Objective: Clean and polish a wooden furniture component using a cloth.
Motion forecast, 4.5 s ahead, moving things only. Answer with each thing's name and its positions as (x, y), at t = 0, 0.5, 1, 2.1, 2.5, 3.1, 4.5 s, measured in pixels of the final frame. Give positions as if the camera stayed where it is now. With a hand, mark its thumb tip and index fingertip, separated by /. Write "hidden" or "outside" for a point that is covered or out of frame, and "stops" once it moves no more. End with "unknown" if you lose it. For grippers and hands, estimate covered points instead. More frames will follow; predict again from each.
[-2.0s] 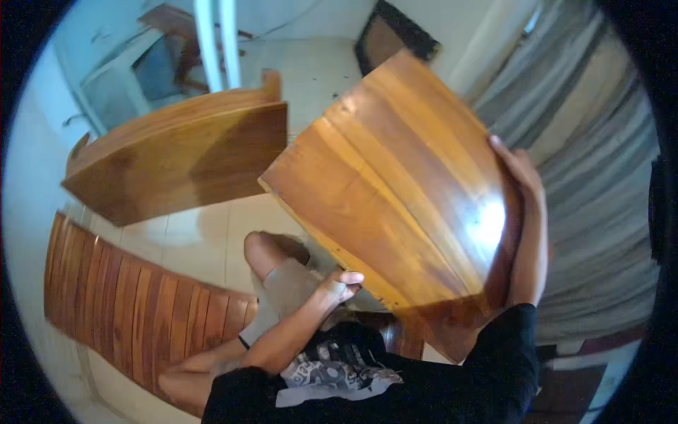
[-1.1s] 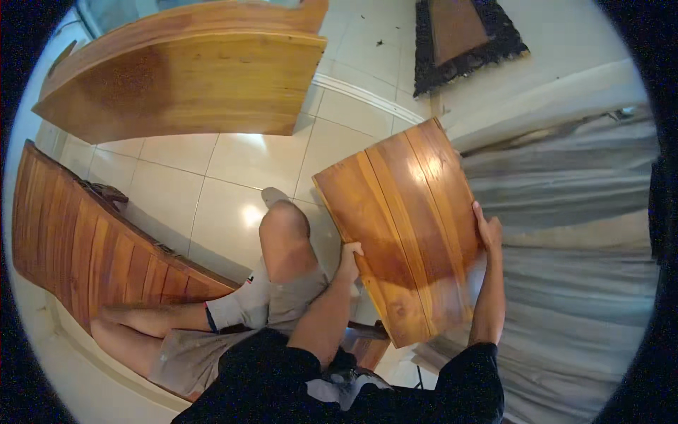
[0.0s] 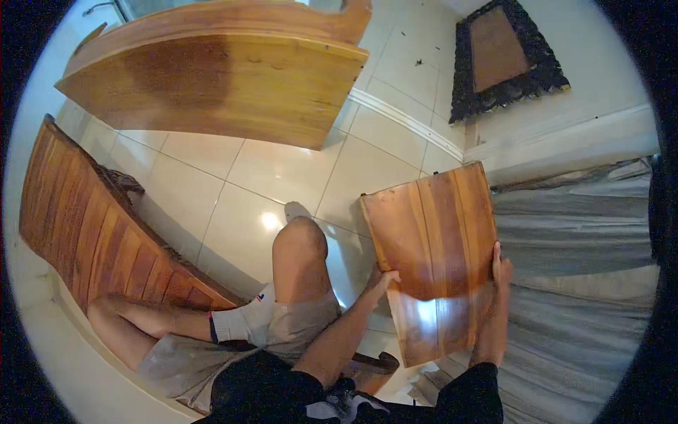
small dark wooden table: (434, 260) (443, 253) (448, 251) (460, 245) stops
blue-gray cloth: hidden hidden hidden (426, 245) (263, 193) (257, 143) (347, 129)
left hand: (396, 278)/(393, 262) (421, 273)/(408, 260) (432, 268)/(417, 256) (413, 269)/(401, 231) (243, 187)/(247, 192) (238, 133)/(243, 127) (185, 58)/(160, 47)
right hand: (497, 243)/(498, 262) (499, 233)/(496, 251) (491, 233)/(488, 243) (433, 236)/(436, 226) (288, 194)/(280, 188) (253, 137)/(255, 132) (349, 110)/(357, 115)

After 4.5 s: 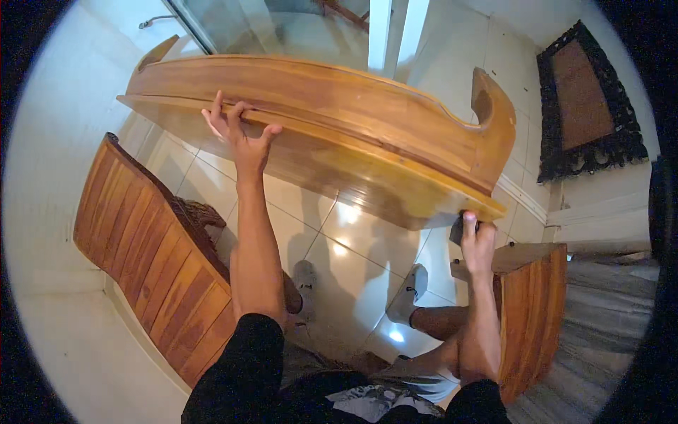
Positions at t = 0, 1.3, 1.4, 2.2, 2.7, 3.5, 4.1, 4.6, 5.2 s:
long honey-colored wooden table: (318, 138) (321, 184) (321, 182) (323, 176) (324, 176) (319, 183) (312, 181) (308, 178) (317, 184)
blue-gray cloth: (460, 229) (410, 362) (411, 362) (529, 249) (523, 223) (522, 262) (513, 293) (525, 218) (526, 216)
left hand: (285, 128)/(247, 105) (246, 206)/(227, 156) (246, 206)/(228, 157) (241, 164)/(231, 162) (242, 171)/(234, 170) (237, 169)/(235, 170) (232, 158)/(233, 162) (259, 188)/(253, 168) (259, 191)/(260, 179)
right hand: (466, 212)/(469, 210) (403, 352)/(418, 342) (403, 352)/(419, 343) (521, 273)/(537, 248) (511, 227)/(518, 205) (511, 280)/(524, 255) (489, 311)/(512, 286) (530, 230)/(523, 202) (527, 229)/(528, 204)

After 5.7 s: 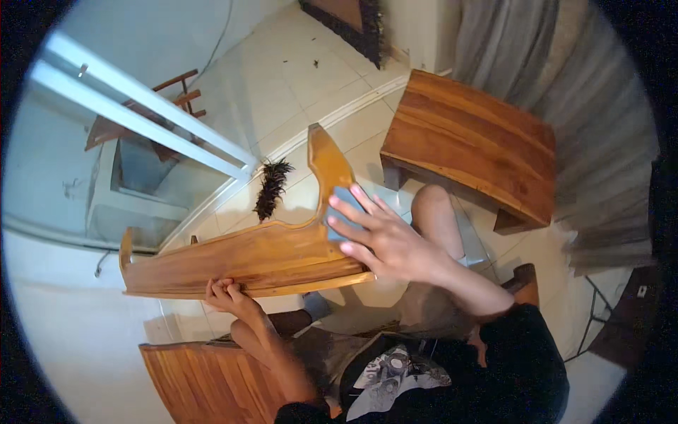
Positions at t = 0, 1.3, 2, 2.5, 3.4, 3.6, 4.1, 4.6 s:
long honey-colored wooden table: (260, 260) (257, 254) (262, 255) (275, 249) (323, 249) stops
blue-gray cloth: (343, 214) (333, 211) (342, 238) (408, 213) (423, 197) (413, 202) (419, 190) (397, 195)
left hand: (225, 284)/(223, 278) (238, 281)/(236, 278) (235, 280)/(235, 277) (221, 277)/(213, 273) (418, 198)/(418, 182) (403, 204)/(396, 198) (414, 185)/(408, 181) (387, 149)/(381, 138)
right hand: (350, 245)/(335, 219) (336, 217)/(326, 196) (366, 251)/(333, 251) (409, 210)/(396, 195) (423, 192)/(417, 188) (419, 198)/(414, 193) (409, 204)/(405, 176) (398, 198)/(396, 182)

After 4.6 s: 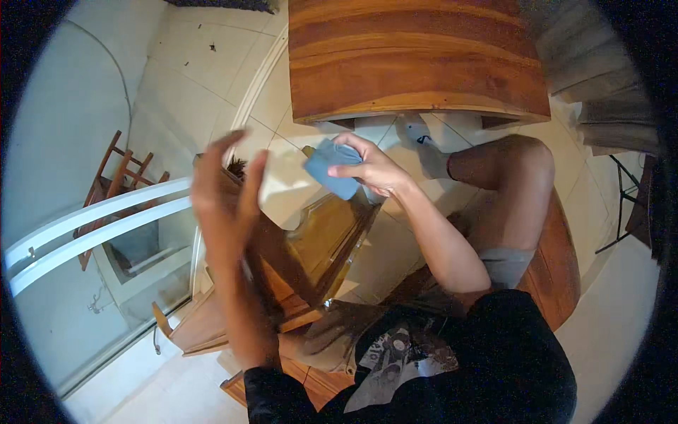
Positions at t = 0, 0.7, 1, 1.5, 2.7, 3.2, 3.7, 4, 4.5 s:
long honey-colored wooden table: (281, 270) (281, 248) stops
blue-gray cloth: (333, 169) (304, 152) (331, 164) (340, 170) (324, 164) (351, 179) stops
left hand: (264, 159)/(251, 147) (235, 162)/(230, 158) (231, 160)/(226, 160) (225, 161)/(220, 157) (221, 160)/(223, 166) (222, 166)/(226, 167) stops
right hand: (334, 174)/(325, 152) (308, 157)/(305, 144) (333, 171)/(331, 159) (341, 174)/(337, 165) (333, 180)/(319, 177) (360, 183)/(346, 191) (360, 197)/(347, 199) (359, 187)/(348, 181) (353, 185)/(351, 171)

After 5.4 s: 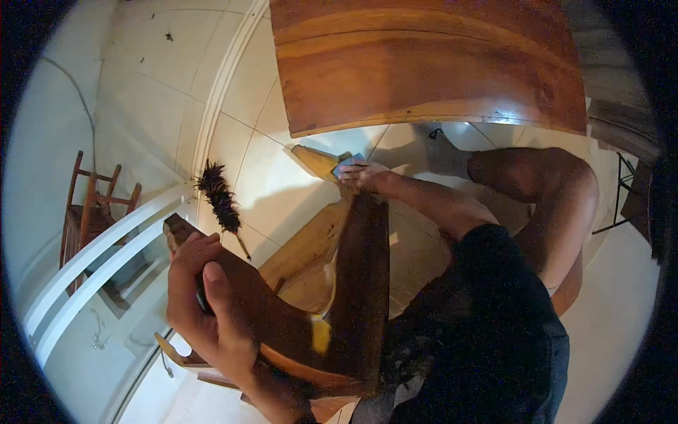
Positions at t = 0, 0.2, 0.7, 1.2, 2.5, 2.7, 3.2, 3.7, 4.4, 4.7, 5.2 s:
long honey-colored wooden table: (302, 302) (301, 305) (305, 307) (317, 306) (318, 329) (320, 327) (322, 326) (321, 319) (312, 324) stops
blue-gray cloth: (347, 165) (326, 174) (347, 176) (327, 156) (353, 196) (354, 194) (356, 190) (359, 193) (356, 199) (345, 222) (351, 196)
left hand: (207, 266)/(211, 246) (209, 263)/(212, 242) (205, 262)/(210, 245) (196, 262)/(209, 248) (206, 246)/(211, 235) (207, 243)/(212, 233) (210, 244)/(215, 234) (202, 244)/(212, 236) (207, 235)/(216, 228) (209, 231)/(217, 227) (207, 229)/(211, 224)
right hand: (350, 188)/(338, 182) (336, 186)/(325, 182) (348, 183)/(337, 180) (331, 167)/(323, 155) (349, 196)/(349, 194) (352, 189)/(353, 194) (352, 185)/(349, 190) (355, 188)/(359, 198) (350, 196)/(351, 202) (342, 232)/(336, 223) (353, 202)/(349, 192)

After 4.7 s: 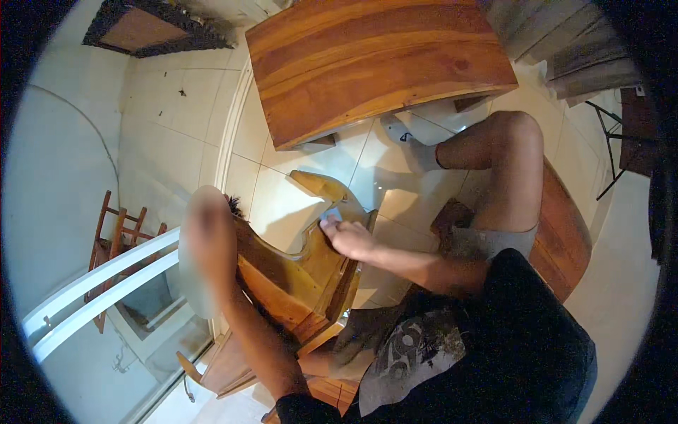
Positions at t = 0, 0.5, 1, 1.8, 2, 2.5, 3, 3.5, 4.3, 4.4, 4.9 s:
long honey-colored wooden table: (291, 278) (293, 280) (291, 279) (290, 281) (289, 282) (287, 282) (286, 283) (285, 289) (284, 297) (285, 296) (284, 302)
blue-gray cloth: (331, 217) (342, 205) (353, 210) (346, 212) (344, 217) (340, 225) (328, 236) (325, 239) (320, 257) (321, 249) (312, 260)
right hand: (326, 222)/(326, 221) (344, 210)/(341, 202) (345, 203)/(341, 197) (343, 204)/(340, 202) (337, 208)/(335, 206) (335, 214)/(331, 212) (326, 223)/(323, 223) (320, 225)/(318, 225) (317, 246)/(314, 247) (318, 237)/(315, 236) (302, 254)/(302, 247)

